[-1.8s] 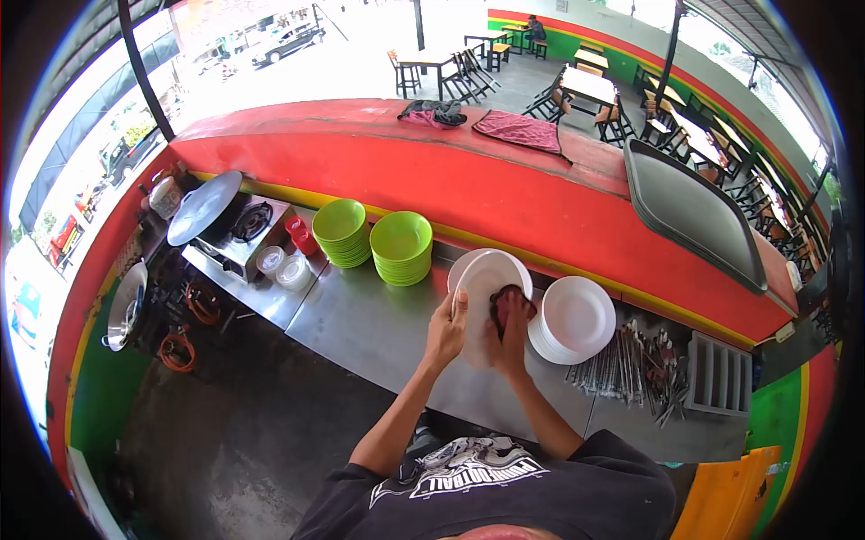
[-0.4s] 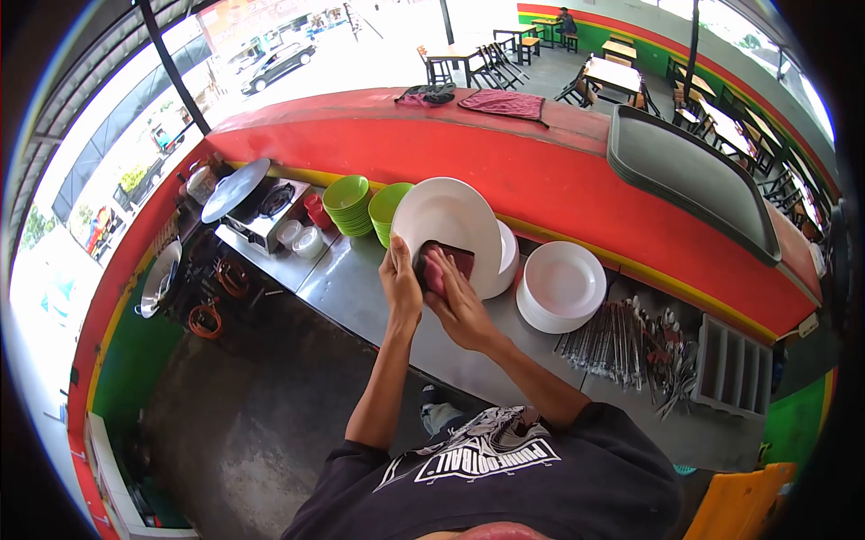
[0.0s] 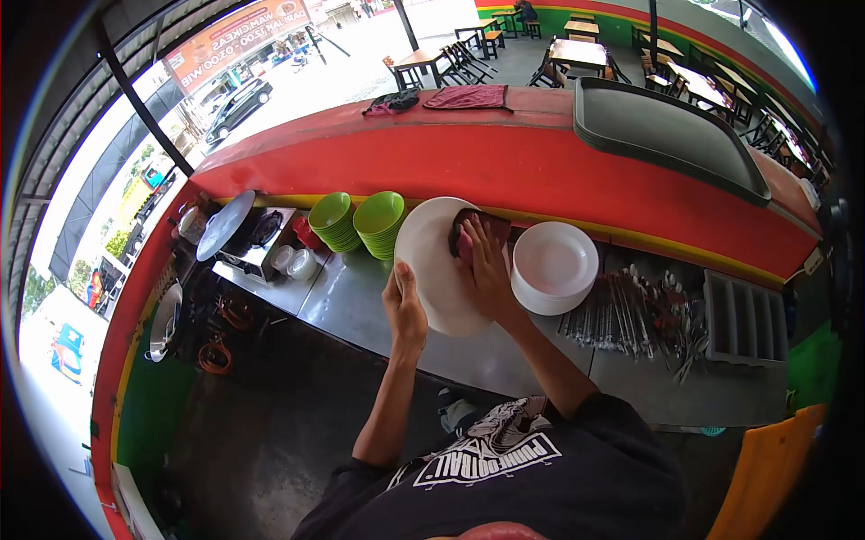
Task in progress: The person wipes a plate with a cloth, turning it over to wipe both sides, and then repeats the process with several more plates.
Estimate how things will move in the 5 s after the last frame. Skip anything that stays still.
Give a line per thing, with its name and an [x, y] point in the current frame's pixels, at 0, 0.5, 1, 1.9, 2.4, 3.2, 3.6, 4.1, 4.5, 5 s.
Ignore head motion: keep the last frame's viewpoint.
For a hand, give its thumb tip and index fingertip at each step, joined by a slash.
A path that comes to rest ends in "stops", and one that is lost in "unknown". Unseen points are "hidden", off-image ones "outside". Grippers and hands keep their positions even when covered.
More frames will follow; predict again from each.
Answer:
white plate: [446, 266] [469, 314] [447, 298] [457, 313] [442, 257] [433, 303] [419, 234] [429, 253] [427, 246] [417, 285]
pink cloth with black trim: [476, 235] [492, 254] [479, 255] [480, 245] [466, 274] [473, 254] [441, 282] [443, 296] [450, 289] [457, 317]
left hand: [398, 260]/[418, 252] [445, 303]/[446, 298] [425, 304]/[412, 283] [445, 271]/[447, 273] [414, 274]/[407, 251] [412, 264]/[414, 270] [371, 247]/[383, 244] [376, 264]/[393, 263] [389, 283]/[400, 277] [363, 263]/[387, 262]
right hand: [460, 260]/[469, 222] [472, 271]/[493, 234] [465, 254]/[480, 233] [476, 255]/[492, 227] [466, 260]/[479, 243] [465, 266]/[473, 233] [420, 310]/[432, 267] [418, 335]/[420, 296] [426, 321]/[423, 295] [457, 342]/[437, 328]

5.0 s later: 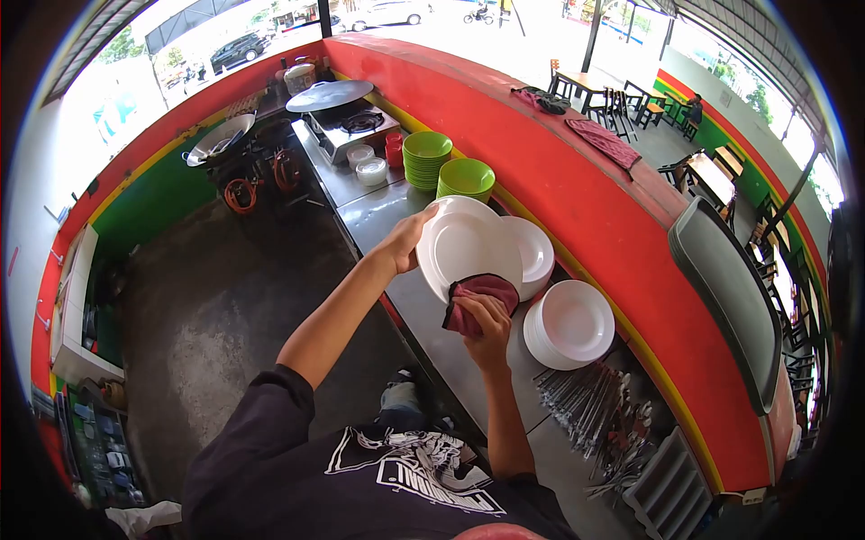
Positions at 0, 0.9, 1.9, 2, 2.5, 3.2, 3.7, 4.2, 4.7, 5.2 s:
white plate: [468, 252] [490, 321] [484, 413] [486, 411] [500, 418] [507, 331] [511, 269] [504, 254] [485, 178] [439, 214]
pink cloth with black trim: [480, 301] [518, 309] [549, 424] [546, 418] [565, 406] [568, 327] [575, 274] [558, 235] [470, 217] [450, 186]
left hand: [439, 203]/[456, 217] [465, 297]/[475, 293] [433, 394]/[435, 365] [438, 393]/[442, 365] [480, 414]/[465, 420] [498, 298]/[482, 327] [493, 216]/[490, 248] [517, 212]/[506, 241] [449, 159]/[471, 179] [428, 181]/[437, 212]
right hand: [463, 320]/[458, 297] [519, 282]/[531, 279] [565, 403]/[572, 406] [563, 409]/[572, 408] [586, 416]/[573, 399] [553, 334]/[556, 324] [562, 267]/[565, 265] [541, 248]/[560, 240] [446, 228]/[470, 207] [430, 204]/[447, 182]

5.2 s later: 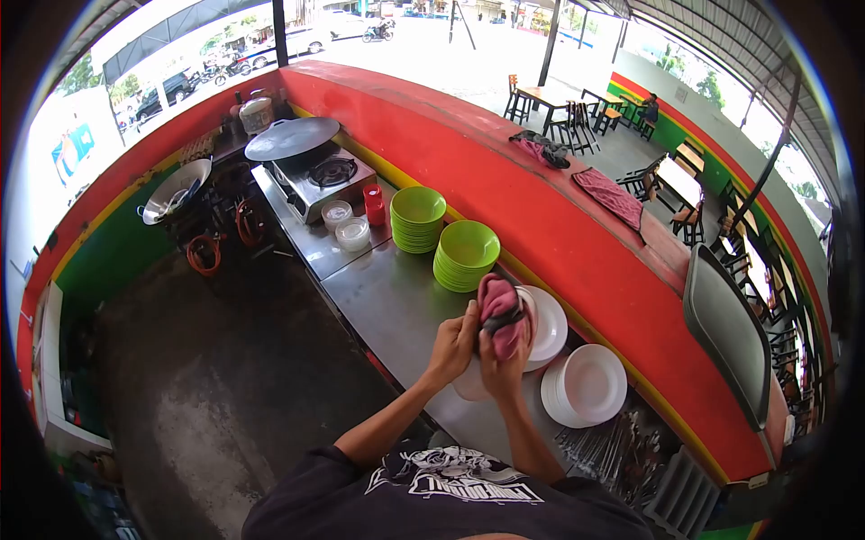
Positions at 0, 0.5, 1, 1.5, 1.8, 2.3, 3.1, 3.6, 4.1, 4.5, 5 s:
white plate: [489, 346] [455, 328] [469, 308] [488, 344] [502, 353] [473, 371] [431, 367] [433, 347] [436, 333] [438, 325] [428, 314]
pink cloth with black trim: [501, 315] [475, 346] [477, 348] [529, 350] [559, 343] [537, 358] [469, 385] stops
left hand: [471, 306]/[479, 335] [412, 313]/[418, 347] [427, 307]/[432, 338] [456, 334]/[451, 363] [447, 344]/[450, 372] [425, 374]/[442, 374] [406, 372]/[402, 366] [410, 357]/[404, 358] [419, 354]/[403, 347] [418, 344]/[405, 334] [489, 320]/[471, 307]
right hand: [481, 338]/[496, 308] [481, 351]/[499, 321] [463, 369]/[479, 337] [538, 344]/[538, 329] [572, 333]/[569, 318] [549, 339]/[534, 337] [470, 381]/[479, 377] [472, 393]/[483, 384] stops

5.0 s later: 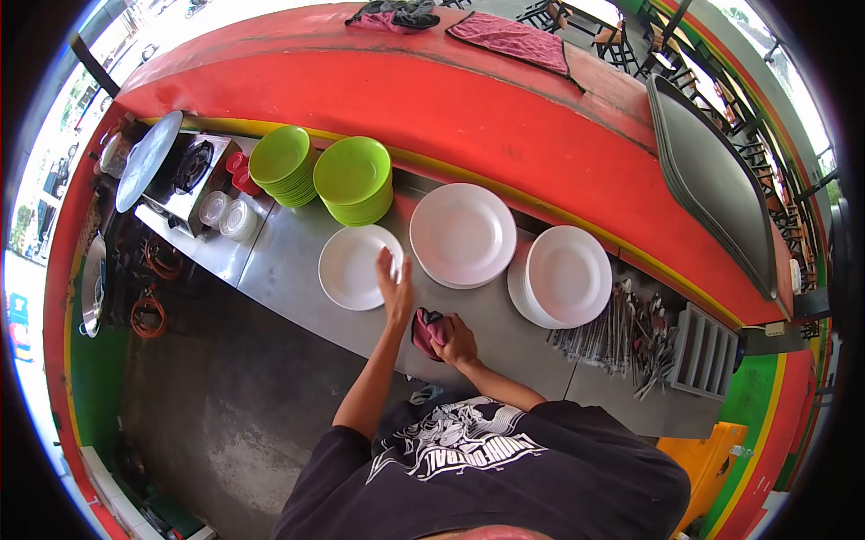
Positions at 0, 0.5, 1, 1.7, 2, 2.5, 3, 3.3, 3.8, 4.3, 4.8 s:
white plate: [462, 234] [456, 235] [427, 241] [363, 341] [316, 345] [364, 393] [315, 367] [384, 378] [365, 351] [400, 376] [397, 363]
pink cloth with black trim: [428, 332] [431, 333] [428, 337] [350, 273] [371, 280] [341, 297] [357, 334] [364, 296] [436, 297] [412, 311] [436, 294]
left hand: [409, 259]/[384, 248] [433, 249]/[403, 223] [410, 226]/[404, 204] [313, 291]/[339, 275] [280, 326]/[292, 296] [323, 333]/[338, 313] [299, 331]/[307, 305] [344, 318]/[363, 297] [325, 334]/[331, 313] [380, 315]/[394, 318] [376, 329]/[383, 307]
right hand: [433, 338]/[440, 320] [431, 335]/[440, 322] [429, 339]/[439, 324] [354, 287]/[348, 244] [364, 293]/[377, 253] [336, 321]/[348, 271] [354, 361]/[352, 316] [361, 314]/[369, 270] [439, 276]/[442, 256] [433, 316]/[415, 276] [434, 289]/[445, 245]

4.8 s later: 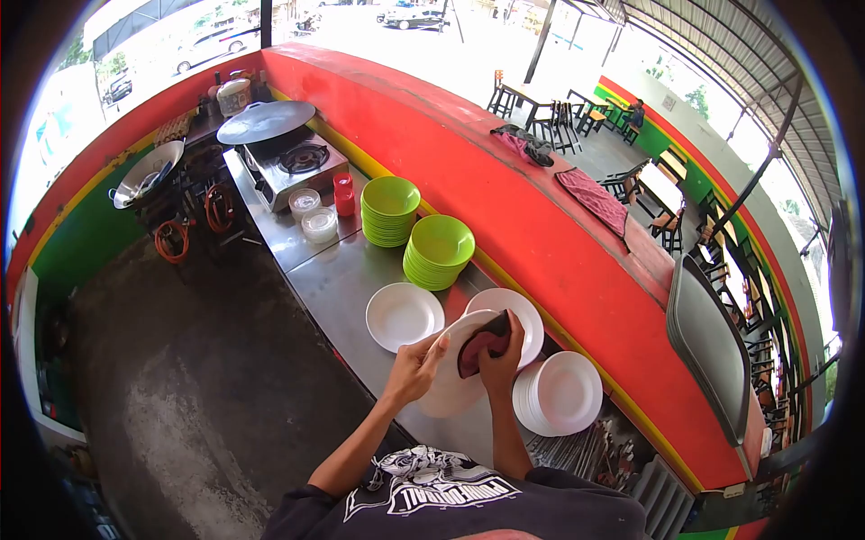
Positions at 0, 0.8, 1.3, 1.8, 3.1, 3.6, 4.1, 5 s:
white plate: [459, 362] [441, 359] [447, 365] [473, 365] [473, 389] [466, 391] [462, 386] [448, 329]
pink cloth with black trim: [484, 346] [481, 372] [531, 373] [530, 378] [522, 371] [512, 370] [505, 367] [428, 372]
left hand: [445, 340]/[450, 332] [407, 329]/[423, 326] [391, 320]/[411, 317] [420, 339]/[420, 353] [474, 379]/[457, 391] [467, 376]/[456, 388] [458, 366]/[448, 385] [398, 319]/[413, 354]
right hand: [484, 342]/[508, 312] [489, 355]/[495, 347] [537, 351]/[523, 338] [542, 363]/[528, 350] [541, 363]/[540, 346] [530, 359]/[533, 342] [519, 357]/[523, 342] [436, 374]/[454, 343]

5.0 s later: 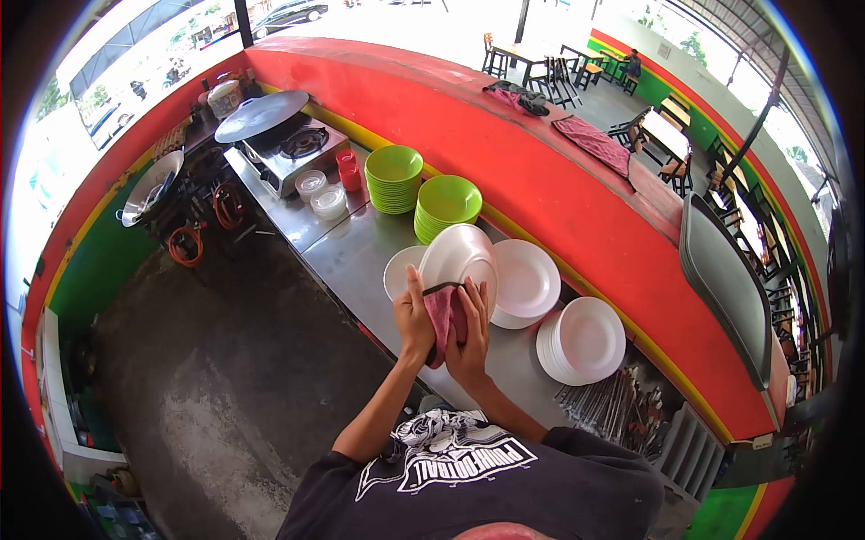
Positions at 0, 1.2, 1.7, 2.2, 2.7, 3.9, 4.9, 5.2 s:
white plate: [459, 274] [455, 300] [470, 327] [479, 300] [483, 313] [438, 311] [419, 290] [425, 279]
pink cloth with black trim: [445, 319] [489, 334] [502, 300] [506, 330] [531, 323] [489, 312] [454, 326] [459, 331]
left hand: [410, 270]/[428, 304] [405, 286]/[415, 326] [450, 302]/[447, 336] [437, 299]/[436, 331] [441, 295]/[458, 303] [393, 300]/[397, 288] [393, 304]/[376, 289] [402, 300]/[383, 285]
right hand: [454, 320]/[467, 287] [482, 325]/[507, 303] [498, 287]/[504, 268] [516, 307]/[495, 297] [540, 299]/[520, 289] [492, 290]/[478, 290] [452, 318]/[459, 303] [460, 327]/[470, 309]

